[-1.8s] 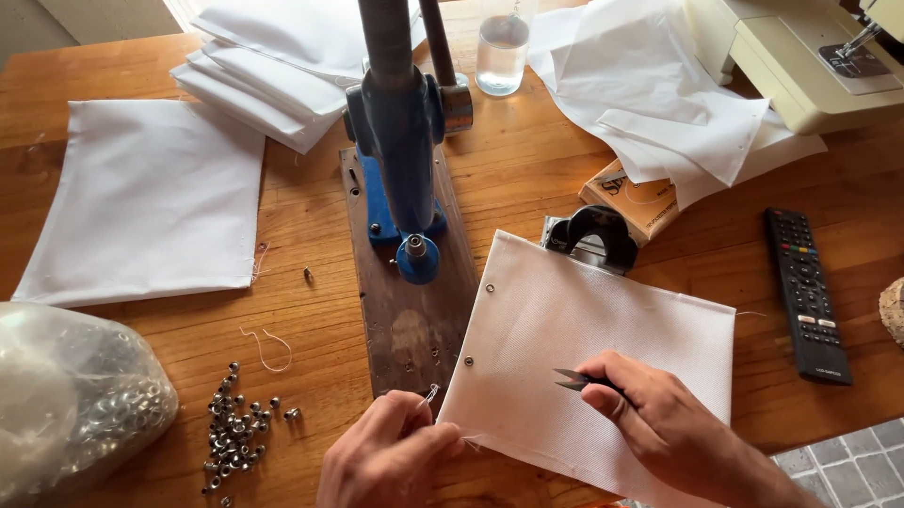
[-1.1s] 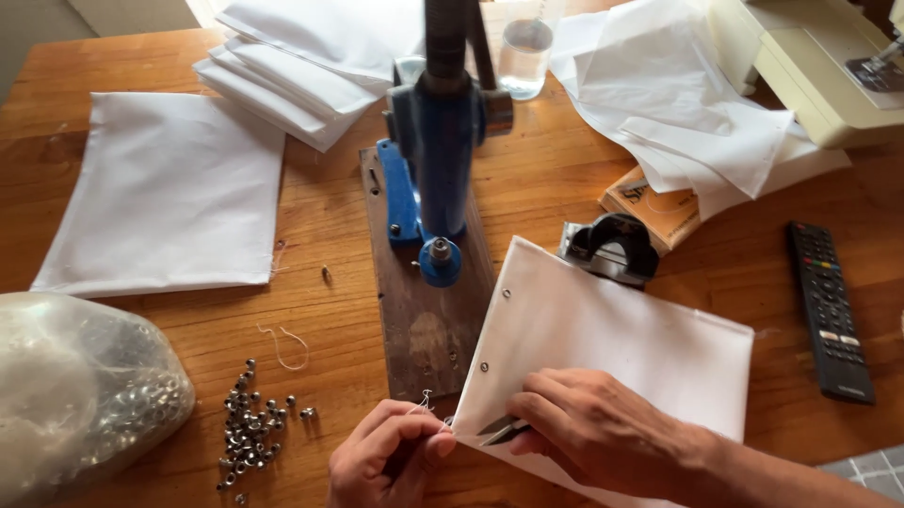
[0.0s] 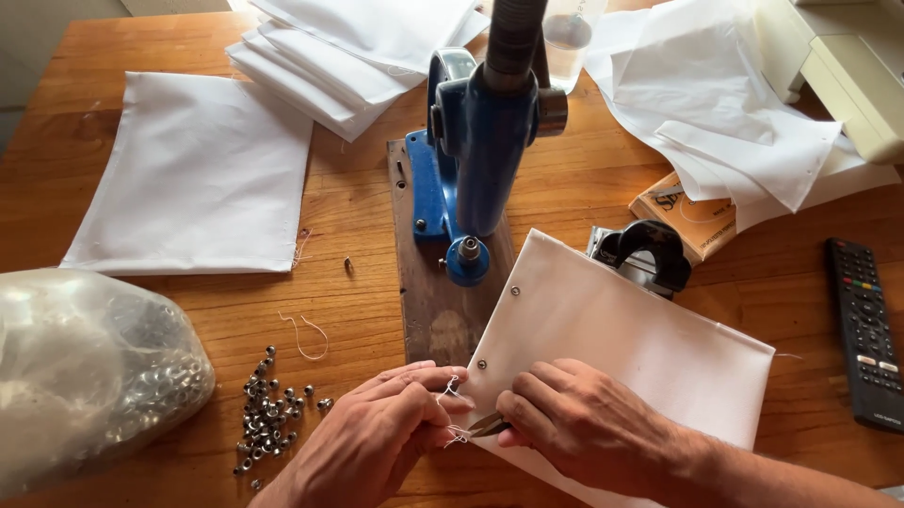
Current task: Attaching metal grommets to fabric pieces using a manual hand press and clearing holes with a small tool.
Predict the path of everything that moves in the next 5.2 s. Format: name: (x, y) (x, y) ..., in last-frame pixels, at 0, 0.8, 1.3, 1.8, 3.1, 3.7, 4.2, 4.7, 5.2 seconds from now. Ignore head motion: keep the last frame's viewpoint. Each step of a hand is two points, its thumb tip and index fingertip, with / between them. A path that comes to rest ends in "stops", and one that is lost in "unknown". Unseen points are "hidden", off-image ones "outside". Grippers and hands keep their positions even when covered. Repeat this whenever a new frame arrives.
white fabric piece with grommets: (619, 378) (609, 383) (611, 383) (609, 382) (607, 382) (606, 379) (604, 393) (632, 414) (651, 456)
dark thread snips: (497, 423) (492, 420) (492, 423) (479, 415) (484, 428) (472, 431) (619, 353) (712, 348) (710, 385)
tangled white thread scrap: (451, 394) (441, 397) (441, 394) (439, 392) (434, 400) (431, 400) (383, 365) (392, 349) (392, 349)
left hand: (453, 428)/(454, 416) (446, 419)/(437, 413) (442, 419)/(456, 397) (442, 419)/(452, 397) (433, 427)/(453, 398) (427, 425)/(445, 403) (376, 356)/(376, 327) (496, 427)/(468, 407) (562, 376)/(567, 358)
right hand: (490, 439)/(516, 418) (485, 435)/(508, 418) (486, 438)/(497, 419) (471, 430)/(491, 411) (478, 438)/(488, 416) (471, 440)/(491, 425) (625, 381)/(597, 359) (713, 362)/(703, 343) (710, 405)/(694, 372)

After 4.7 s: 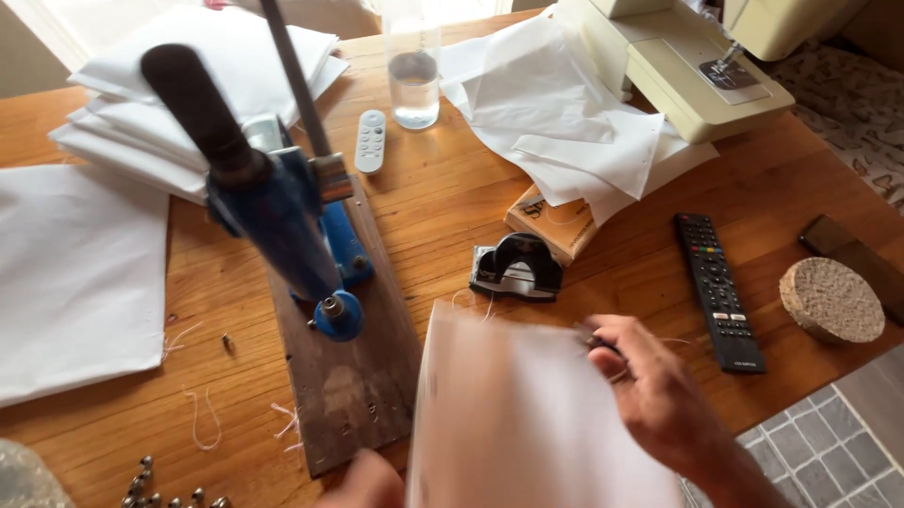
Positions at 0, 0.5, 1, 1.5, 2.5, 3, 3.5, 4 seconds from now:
white fabric piece with grommets: (537, 423) (555, 463) (548, 459) (536, 461) (507, 469) (523, 452) stops
dark thread snips: (597, 340) (598, 376) (610, 383) (614, 383) (612, 398) (587, 384) (581, 367) (585, 369)
long white thread strand: (489, 306) (482, 323) (481, 343) (310, 425) stops
left hand: (417, 471)/(385, 458) (468, 403)/(468, 384) (443, 359)/(436, 380) (239, 456)/(213, 380) (503, 419)/(501, 369) (544, 363)/(547, 365) (553, 371)/(556, 376) (549, 368)/(550, 375)
right hand: (598, 354)/(591, 336) (600, 397)/(585, 367) (607, 394)/(593, 372) (608, 393)/(595, 375) (627, 415)/(576, 399) (597, 395)/(560, 391) (594, 380)/(561, 372) (599, 382)/(568, 386)

